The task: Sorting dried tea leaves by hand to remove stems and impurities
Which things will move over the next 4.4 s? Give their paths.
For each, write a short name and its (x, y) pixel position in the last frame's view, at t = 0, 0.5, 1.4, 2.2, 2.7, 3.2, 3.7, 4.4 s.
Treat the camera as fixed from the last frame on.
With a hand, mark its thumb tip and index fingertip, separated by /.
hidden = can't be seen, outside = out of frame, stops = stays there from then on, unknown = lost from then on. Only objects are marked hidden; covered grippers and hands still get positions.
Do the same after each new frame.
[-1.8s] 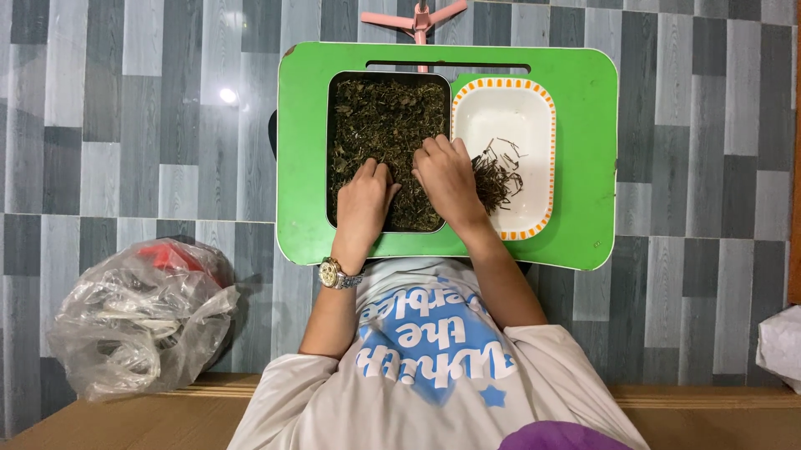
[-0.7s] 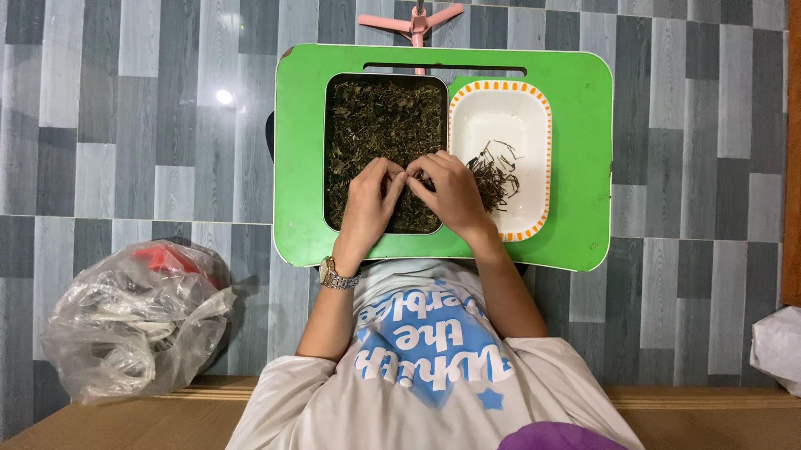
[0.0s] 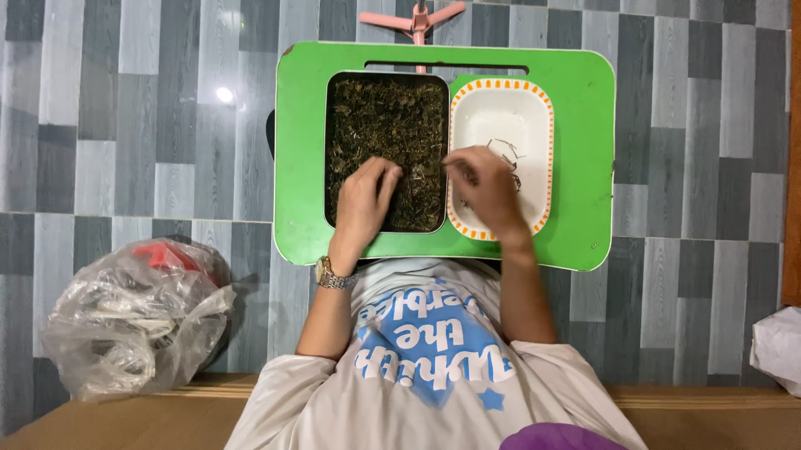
left hand: (395, 170)/(402, 175) (385, 170)/(374, 166) (390, 170)/(378, 168) (392, 173)/(383, 168) (393, 175)/(384, 170) (386, 170)/(373, 167) (387, 172)/(378, 169) (403, 170)/(402, 165)
right hand: (448, 165)/(445, 162) (435, 158)/(438, 143) (419, 155)/(420, 141) (413, 157)/(416, 150) (467, 148)/(470, 148) (467, 141)/(467, 143) (425, 151)/(420, 140) (404, 165)/(399, 157)

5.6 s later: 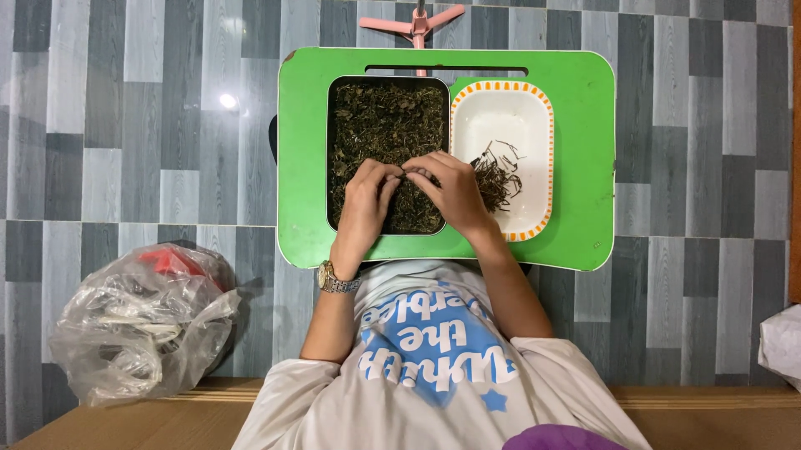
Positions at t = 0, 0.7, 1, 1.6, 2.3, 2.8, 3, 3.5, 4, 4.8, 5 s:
small dried tea stem: (403, 171) (416, 162) (402, 171) (490, 165) hidden hidden hidden hidden hidden hidden hidden
small dried tea stem: hidden hidden hidden hidden hidden hidden hidden (394, 166) (419, 177) (454, 171) (478, 172)
left hand: (398, 181)/(403, 174) (399, 171)/(391, 170) (401, 174)/(399, 170) (373, 166)/(379, 155) (382, 159)/(386, 153) (382, 161)/(386, 160) (384, 160)/(390, 163) (394, 165)/(394, 165) (418, 182)/(415, 181) (402, 171)/(403, 168) (392, 164)/(398, 159)
right hand: (408, 173)/(403, 166) (417, 161)/(417, 162) (405, 171)/(405, 169) (490, 168)/(493, 165) (488, 163)/(489, 166) (468, 168)/(470, 169) (456, 170)/(458, 170) (439, 173)/(440, 173) (421, 171)/(420, 178) (455, 170)/(456, 171) (480, 171)/(482, 170)

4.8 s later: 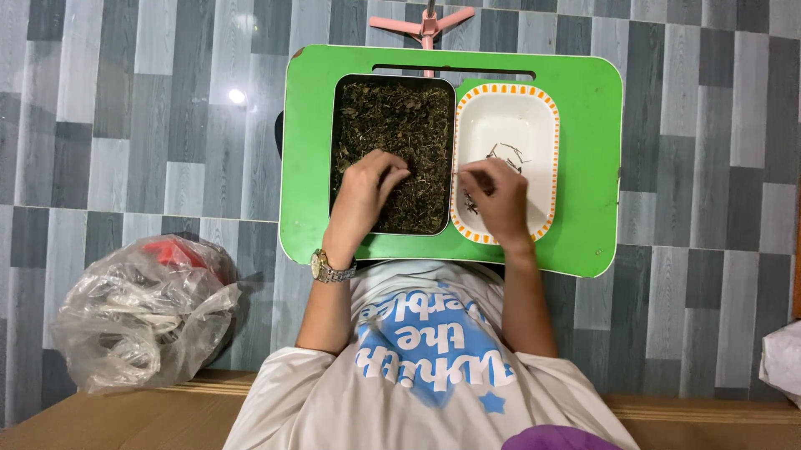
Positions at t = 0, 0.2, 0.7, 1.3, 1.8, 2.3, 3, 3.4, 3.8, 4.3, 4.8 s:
small dried tea stem: (459, 171) (484, 173) hidden hidden hidden hidden hidden hidden hidden hidden hidden
small dried tea stem: hidden hidden hidden hidden hidden hidden hidden (433, 180) (475, 189) hidden hidden
left hand: (408, 169)/(409, 166) (398, 162)/(404, 157) (388, 216)/(367, 195) (376, 201)/(370, 183) (398, 203)/(386, 187) (399, 193)/(389, 192) (408, 188)/(391, 195) (434, 180)/(424, 191) (475, 202)/(473, 196) (436, 191)/(422, 195) (393, 197)/(381, 186)
right hand: (461, 170)/(462, 171) (486, 172)/(488, 171) (491, 169)/(497, 183) (484, 173)/(494, 180) (488, 169)/(490, 176) (488, 169)/(489, 176) (485, 171)/(488, 176) (477, 178)/(478, 186) (476, 186)/(475, 194) (485, 179)/(488, 181) (493, 174)/(489, 183)

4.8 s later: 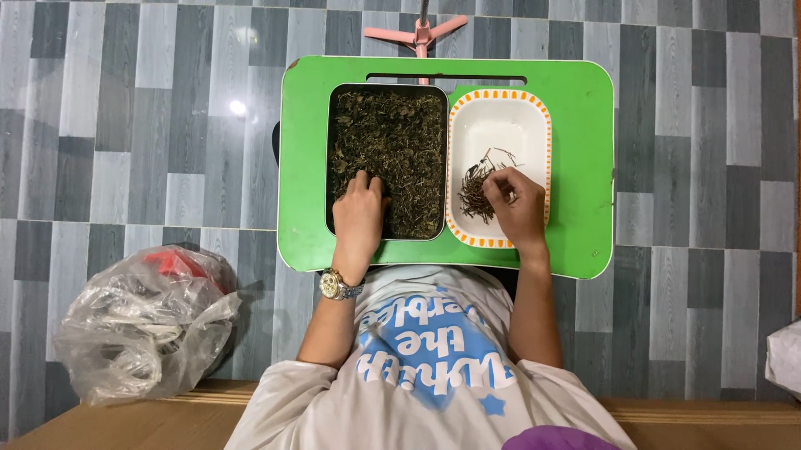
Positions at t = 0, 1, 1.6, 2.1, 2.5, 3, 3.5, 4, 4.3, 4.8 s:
small dried tea stem: hidden hidden (401, 191) (406, 191) (410, 195) (486, 189) hidden hidden hidden hidden
left hand: (390, 202)/(378, 192) (393, 195)/(387, 196) (400, 194)/(397, 195) (403, 196)/(405, 195) (407, 198)/(409, 199) (448, 206)/(448, 201) (480, 203)/(478, 200) (394, 202)/(374, 160) (380, 186)/(388, 169) (349, 147)/(350, 150)
right hand: (487, 177)/(484, 186) (412, 197)/(411, 191) (407, 194)/(404, 189) (411, 192)/(411, 192) (415, 197)/(416, 197) (487, 187)/(493, 189) (497, 179)/(500, 194) (489, 182)/(494, 195) stops

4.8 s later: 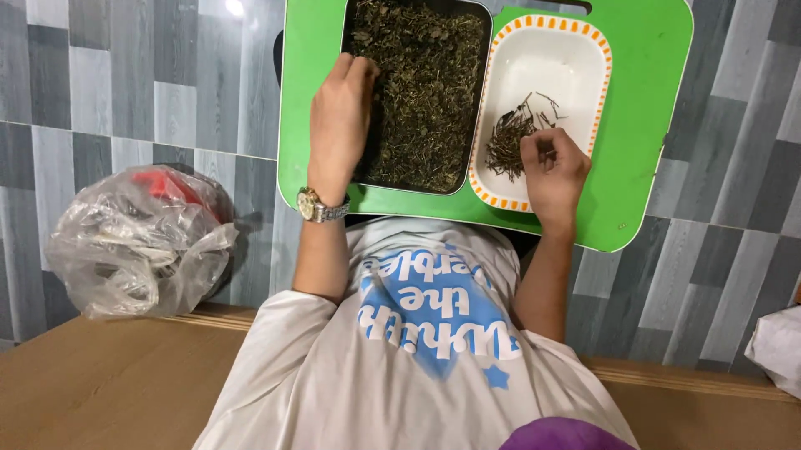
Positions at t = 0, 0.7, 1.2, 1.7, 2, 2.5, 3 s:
small dried tea stem: hidden hidden hidden hidden hidden (458, 112) (511, 141)
left hand: (370, 74)/(371, 78) (356, 108)/(361, 96) (359, 105)/(369, 95) (356, 109)/(368, 94) (365, 111)/(376, 87) (451, 128)/(458, 125) (503, 159)/(500, 157)
right hand: (527, 137)/(529, 147) (520, 136)/(526, 142) (524, 133)/(525, 146) (525, 132)/(525, 147) (524, 133)/(525, 148) (514, 138)/(514, 147) (515, 144)/(513, 148)

